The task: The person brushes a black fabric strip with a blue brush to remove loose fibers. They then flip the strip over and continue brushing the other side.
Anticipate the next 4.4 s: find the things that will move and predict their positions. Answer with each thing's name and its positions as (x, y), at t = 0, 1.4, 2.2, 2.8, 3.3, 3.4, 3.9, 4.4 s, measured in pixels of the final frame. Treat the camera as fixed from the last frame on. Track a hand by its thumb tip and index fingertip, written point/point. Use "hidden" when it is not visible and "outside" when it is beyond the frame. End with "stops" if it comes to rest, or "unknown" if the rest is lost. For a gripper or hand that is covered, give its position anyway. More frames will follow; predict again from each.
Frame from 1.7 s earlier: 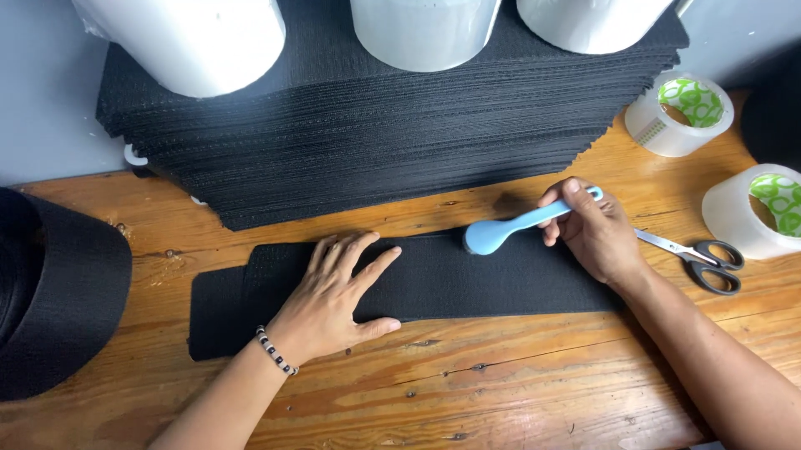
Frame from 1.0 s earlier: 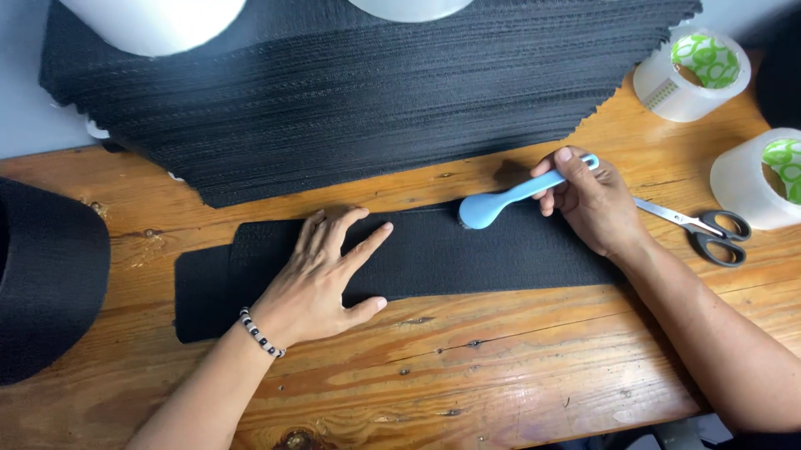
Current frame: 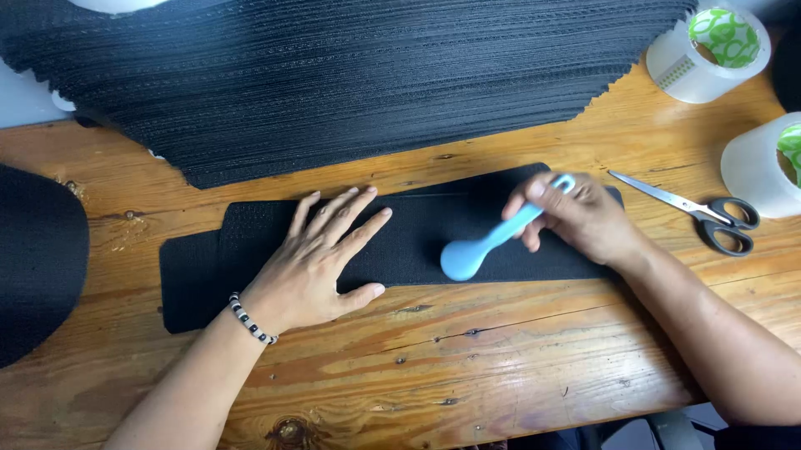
light blue brush: (501, 234) (574, 148) (594, 131) (519, 190) (522, 188) (524, 186) (541, 170) (571, 181)
black fabric strip: (423, 240) (423, 240) (384, 241) (369, 251) (370, 249) stops
left hand: (378, 289)/(391, 211) (386, 296)/(397, 224) (324, 312)/(344, 214) (309, 318)/(332, 229) (365, 308)/(364, 214) (358, 296)/(369, 216) (363, 295)/(379, 212) (368, 295)/(382, 215)
right hand: (529, 184)/(510, 205) (653, 99)/(605, 132) (690, 80)/(630, 116) (565, 133)/(534, 166) (569, 132)/(536, 167) (574, 130)/(539, 165) (603, 112)/(560, 149) (615, 113)/(584, 157)

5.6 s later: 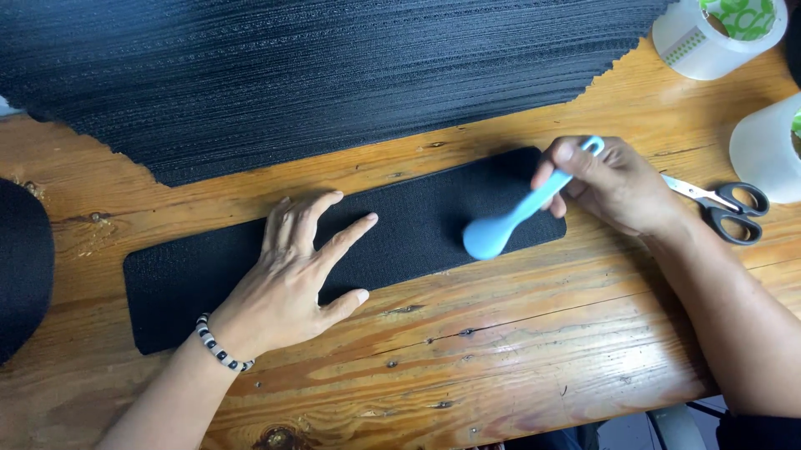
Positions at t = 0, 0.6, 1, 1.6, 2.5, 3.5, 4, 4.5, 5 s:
light blue brush: (528, 205) (509, 171) (480, 193) (475, 179) (477, 190) (470, 234) (515, 164) (507, 171) (497, 201)
right hand: (558, 153)/(535, 184) (555, 154)/(528, 161) (522, 188)/(491, 181) (520, 169)/(487, 168) (530, 175)/(494, 173) (505, 217)/(478, 219) (560, 133)/(531, 145) (552, 138)/(522, 152) (533, 170)/(517, 184)

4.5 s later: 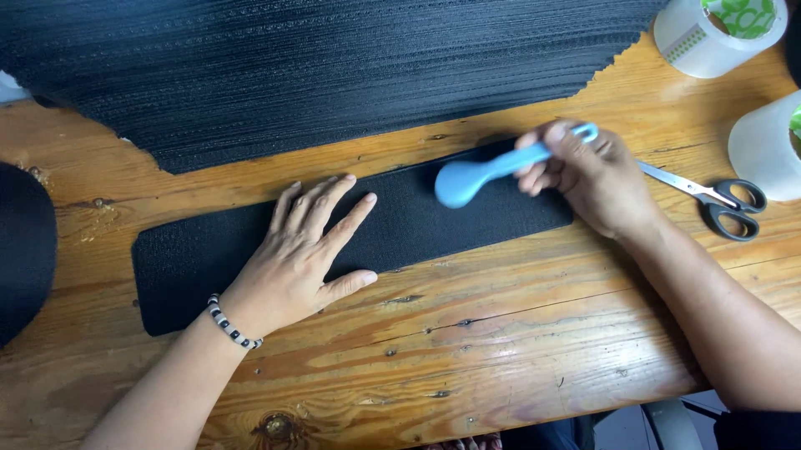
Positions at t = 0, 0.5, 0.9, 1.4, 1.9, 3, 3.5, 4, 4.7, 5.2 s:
light blue brush: (507, 164) (496, 193) (547, 131) (596, 203) (569, 123) (550, 118) (593, 107) (590, 108) (561, 164) (543, 179)
right hand: (552, 131)/(521, 146) (532, 162)/(517, 176) (595, 94)/(566, 114) (596, 157)/(588, 190) (618, 87)/(599, 103) (606, 91)/(585, 113) (663, 54)/(620, 88) (654, 56)/(617, 88) (595, 100)/(571, 142) (581, 127)/(555, 158)

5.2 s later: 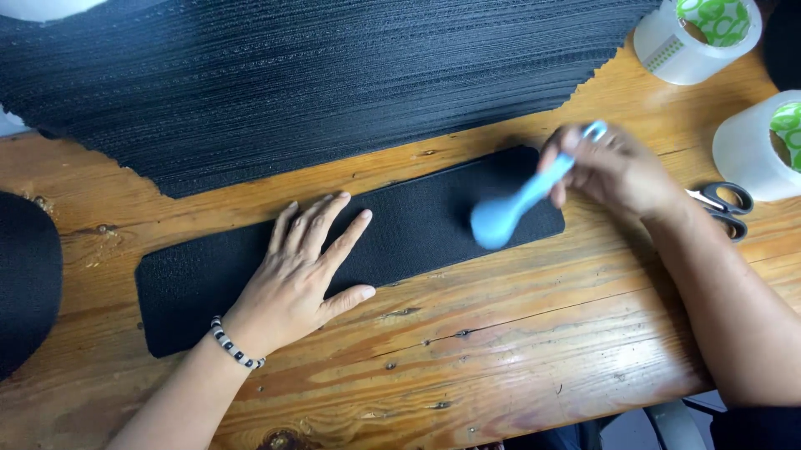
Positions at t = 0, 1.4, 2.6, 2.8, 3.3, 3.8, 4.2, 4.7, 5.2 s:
light blue brush: (533, 191) (477, 203) (499, 154) (495, 204) (559, 139) (601, 117) (601, 123) (603, 170) (579, 120)
right hand: (567, 140)/(543, 170) (517, 186)/(491, 192) (545, 139)/(524, 144) (529, 166)/(507, 181) (604, 94)/(586, 110) (646, 65)/(622, 90) (658, 65)/(630, 97) (614, 105)/(605, 147) (631, 74)/(606, 95)

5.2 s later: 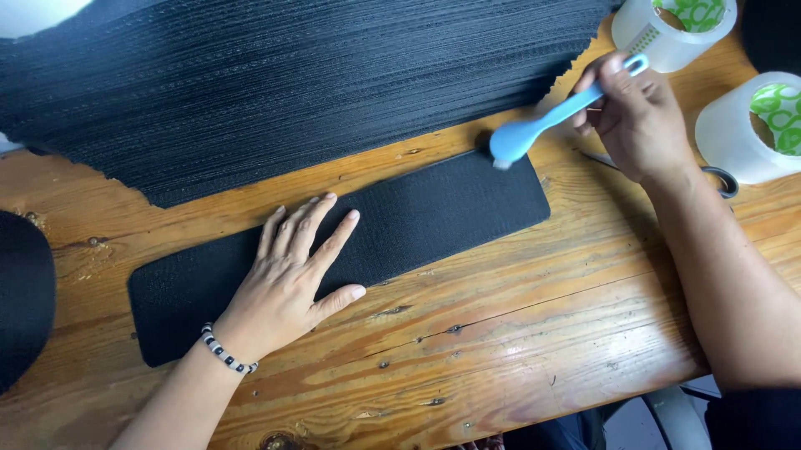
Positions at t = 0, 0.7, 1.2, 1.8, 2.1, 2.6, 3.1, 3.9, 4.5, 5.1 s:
light blue brush: (559, 112) (468, 192) (428, 227) (421, 170) (422, 173) (418, 183) (429, 171) (442, 159) (440, 162) (432, 160)
black fabric strip: (343, 245) (343, 245) (343, 245) (343, 245) (343, 245) (344, 252) (351, 247) (368, 232) (365, 236) (364, 240)
left hand: (361, 289)/(356, 216) (364, 289)/(357, 218) (372, 291)/(357, 208) (376, 293)/(334, 186) (366, 292)/(327, 187) (181, 321)/(137, 267) (187, 346)/(141, 261) (222, 322)/(183, 250) (240, 331)/(180, 234) (234, 335)/(191, 241)
right hand: (607, 64)/(585, 87) (506, 164)/(483, 175) (461, 232)/(452, 219) (434, 187)/(434, 174) (437, 189)/(439, 177) (437, 198)/(436, 183) (448, 189)/(449, 174) (463, 175)/(466, 160) (457, 180)/(456, 166) (452, 178)/(450, 161)

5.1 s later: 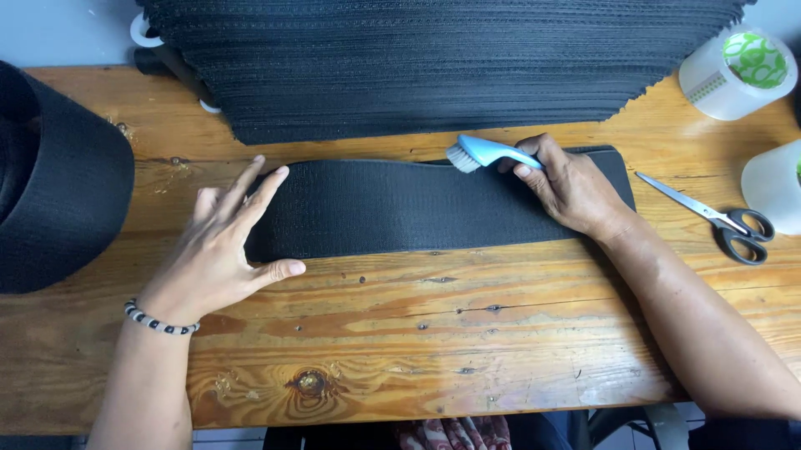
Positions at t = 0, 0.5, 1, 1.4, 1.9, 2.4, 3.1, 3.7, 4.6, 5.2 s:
light blue brush: (504, 151) (513, 146) (515, 138) (512, 139) (509, 142) (509, 144) (514, 162) (547, 184) (519, 208) (524, 153)
left hand: (300, 268)/(284, 173) (304, 276)/(292, 179) (296, 273)/(290, 195) (290, 272)/(286, 195) (291, 269)/(287, 193) (420, 265)/(421, 195) (410, 245)/(410, 182) (412, 247)/(413, 183) (407, 251)/(409, 184) (413, 253)/(413, 189)
right hand: (521, 170)/(520, 157) (528, 167)/(527, 156) (530, 158)/(534, 152) (531, 161)/(536, 151) (528, 164)/(538, 158) (526, 165)/(531, 158) (539, 181)/(530, 162) (577, 154)/(569, 173) (545, 173)/(536, 194) (561, 138)/(545, 151)

